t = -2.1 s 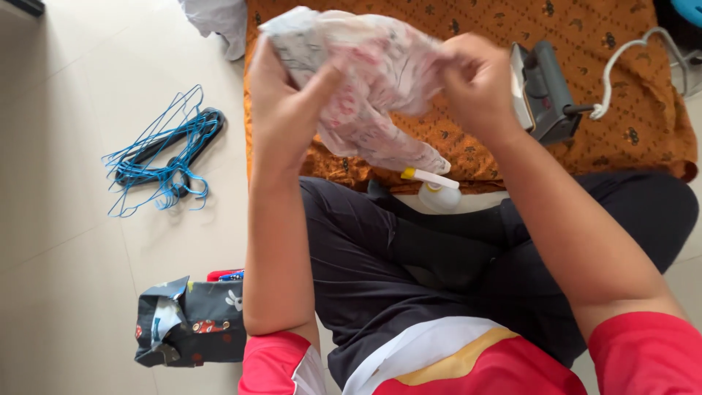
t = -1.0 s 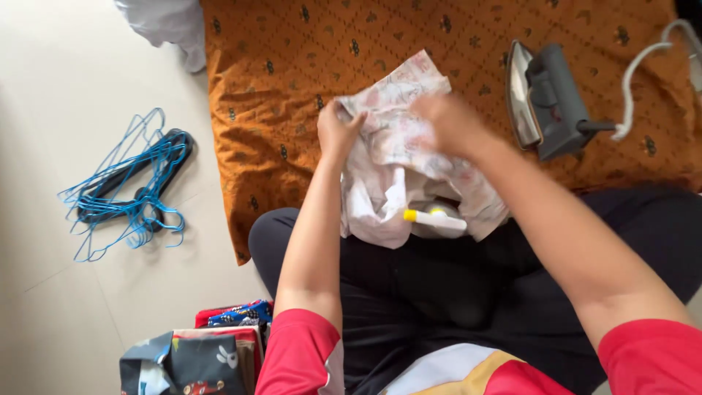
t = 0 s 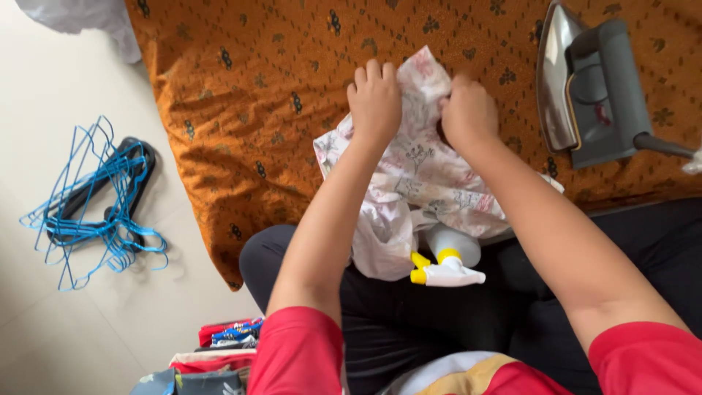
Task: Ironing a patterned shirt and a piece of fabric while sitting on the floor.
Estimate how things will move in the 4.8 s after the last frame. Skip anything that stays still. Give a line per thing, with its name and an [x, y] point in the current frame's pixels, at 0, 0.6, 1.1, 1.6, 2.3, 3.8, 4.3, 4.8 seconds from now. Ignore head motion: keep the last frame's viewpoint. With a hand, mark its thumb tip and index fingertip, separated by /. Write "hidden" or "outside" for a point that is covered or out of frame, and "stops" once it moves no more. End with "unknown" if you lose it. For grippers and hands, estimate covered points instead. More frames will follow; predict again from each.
white patterned shirt: [415, 170] [420, 175] [421, 172] [427, 170] [409, 186] [410, 180] [411, 180] [417, 183]
gray electric iron: [592, 90] [592, 90] [592, 90] [580, 87] [395, 91] [440, 111] [425, 112] [445, 105]
left hand: [392, 84]/[387, 74] [423, 117]/[430, 101] [429, 112]/[435, 83] [406, 143]/[408, 115] [369, 150]/[362, 151] [364, 125]/[356, 135] [362, 128]/[353, 138] [366, 129]/[359, 124]
right hand: [447, 99]/[459, 93] [447, 91]/[457, 84] [442, 106]/[441, 101] [581, 56]/[629, 35] [368, 87]/[395, 71] [411, 124]/[442, 108] [395, 117]/[425, 106] [417, 118]/[446, 100]

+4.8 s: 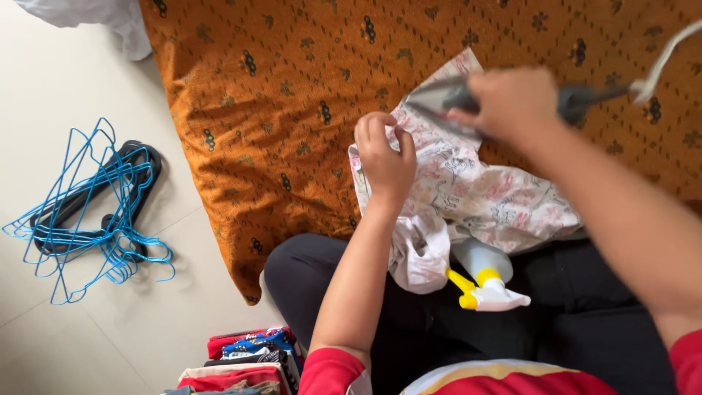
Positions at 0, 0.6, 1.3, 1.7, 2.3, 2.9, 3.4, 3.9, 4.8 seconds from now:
white patterned shirt: [455, 189] [460, 179] [384, 192] [339, 148] [348, 119] [343, 122] [353, 123] [363, 125] [355, 131]
gray electric iron: [488, 104] [582, 80] [642, 120] [642, 120] [586, 88] [466, 133] [472, 153] [476, 148] [517, 151]
left hand: [398, 128]/[391, 123] [388, 130]/[375, 106] [260, 177]/[253, 166] [417, 194]/[425, 187] [417, 216]/[427, 204] [412, 214]/[419, 210] [425, 210]/[427, 209] [420, 185]/[418, 187] [441, 191]/[442, 178]
right hand: [449, 114]/[482, 96] [543, 60]/[597, 48] [448, 73]/[451, 72] [538, 117]/[531, 112] [579, 58]/[616, 46] [449, 108]/[479, 104] [456, 116]/[483, 116] [456, 108]/[483, 109] [474, 124]/[509, 116]

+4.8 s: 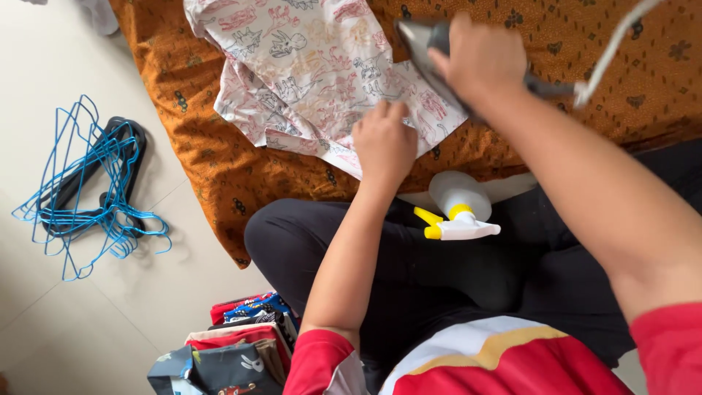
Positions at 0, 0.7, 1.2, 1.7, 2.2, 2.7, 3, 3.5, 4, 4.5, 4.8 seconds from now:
white patterned shirt: [313, 77] [314, 76] [325, 96] [379, 8] [418, 123] [414, 117] [405, 124] [419, 204] [449, 257] [448, 271] [447, 361]
gray electric iron: [461, 68] [586, 20] [567, 14] stops
left hand: [404, 130]/[403, 116] [412, 142]/[419, 131] [323, 164]/[326, 136] [132, 51]/[106, 24] [297, 186]/[311, 176] [383, 67]/[380, 58] [357, 90]/[355, 84] [383, 179]/[366, 166] [423, 231]/[400, 214] [414, 235]/[403, 226] [345, 340]/[341, 339]
right hand: [428, 59]/[461, 47] outside [397, 102]/[396, 94] [526, 44]/[516, 24] [467, 201]/[441, 189] [425, 92]/[432, 81] [446, 88]/[456, 89] [455, 178]/[438, 158] [532, 268]/[563, 266] [505, 264]/[530, 264] [529, 325]/[589, 299]

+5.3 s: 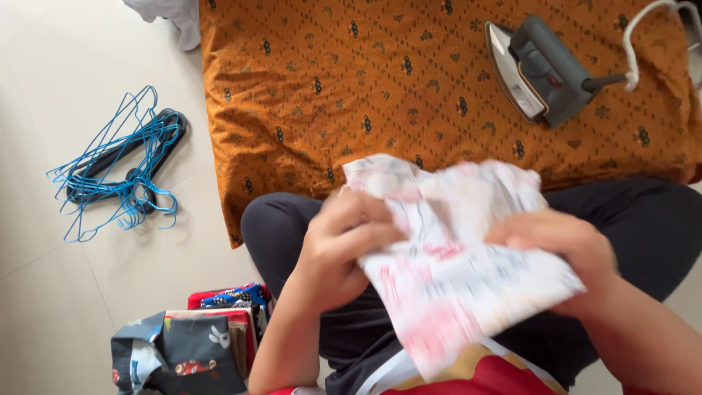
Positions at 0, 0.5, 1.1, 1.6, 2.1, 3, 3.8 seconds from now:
white patterned shirt: [450, 252] [418, 146] [421, 149] [425, 147] [423, 152] [427, 151] [420, 153]
gray electric iron: [543, 71] [543, 71] [543, 71] [465, 65] [424, 78] [440, 77] [405, 64]
left hand: [380, 242]/[395, 229] [394, 83]/[389, 88] [382, 107]/[373, 109] [371, 121]/[366, 124] [373, 130]/[356, 133] [363, 140]/[363, 144] [366, 143]/[365, 149]
right hand: [501, 267]/[508, 235] [441, 98]/[450, 69] [474, 97]/[475, 98] [456, 91]/[475, 82] [407, 107]/[426, 93] [414, 97]/[439, 84] [380, 81]/[398, 67]

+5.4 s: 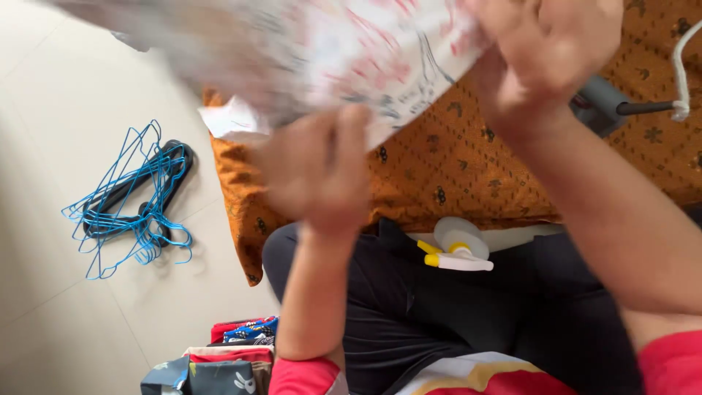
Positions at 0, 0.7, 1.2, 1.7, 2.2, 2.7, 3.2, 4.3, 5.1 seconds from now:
white patterned shirt: [329, 60] [353, 103] [347, 102] [351, 109] [353, 108] [351, 104] [335, 121] [317, 36] [402, 97]
gray electric iron: [598, 106] [509, 124] [441, 124] [431, 114] [455, 99] [575, 92] [576, 98] stops
left hand: [357, 116]/[357, 114] [416, 177]/[416, 153] [409, 185]/[412, 178] [408, 184]/[411, 179] [405, 188]/[409, 181] [388, 163]/[382, 157] [349, 178]/[351, 166] outside [344, 166]/[346, 162]
right hand: [481, 22]/[480, 12] [480, 122]/[514, 113] [424, 115]/[449, 112] [411, 94]/[436, 94] [434, 93]/[464, 89] [563, 59]/[603, 51] [426, 112]/[418, 106] outside [505, 122]/[503, 116]

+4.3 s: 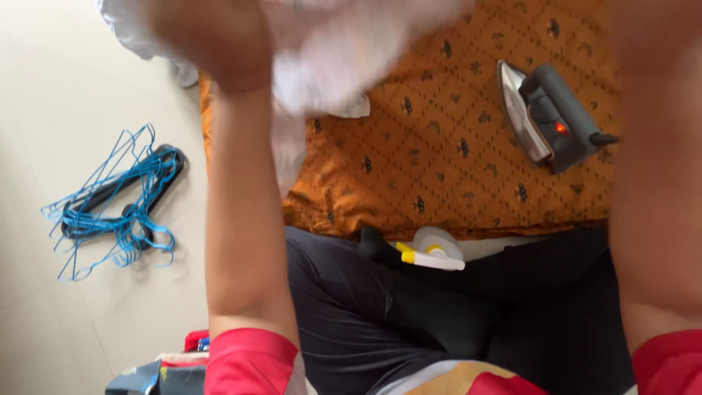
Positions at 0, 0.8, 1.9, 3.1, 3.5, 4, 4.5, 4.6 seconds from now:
white patterned shirt: [329, 49] [400, 113] [397, 139] [400, 139] [403, 138] [398, 140] stops
gray electric iron: [548, 115] [548, 115] [513, 154] [372, 175] [383, 173] [383, 177] [390, 183] [388, 183]
left hand: [282, 4]/[272, 9] [344, 175]/[347, 172] [320, 181]/[311, 179] [310, 175]/[302, 178] [316, 180]/[313, 186] [314, 188]/[310, 194] [323, 174]/[319, 179] [326, 180]/[321, 184]
right hand: [540, 13]/[550, 6] [493, 138]/[491, 132] [486, 172]/[520, 162] [348, 188]/[372, 174] [362, 192]/[381, 178] [365, 197]/[384, 181] [374, 199]/[397, 181] [371, 194]/[394, 178]

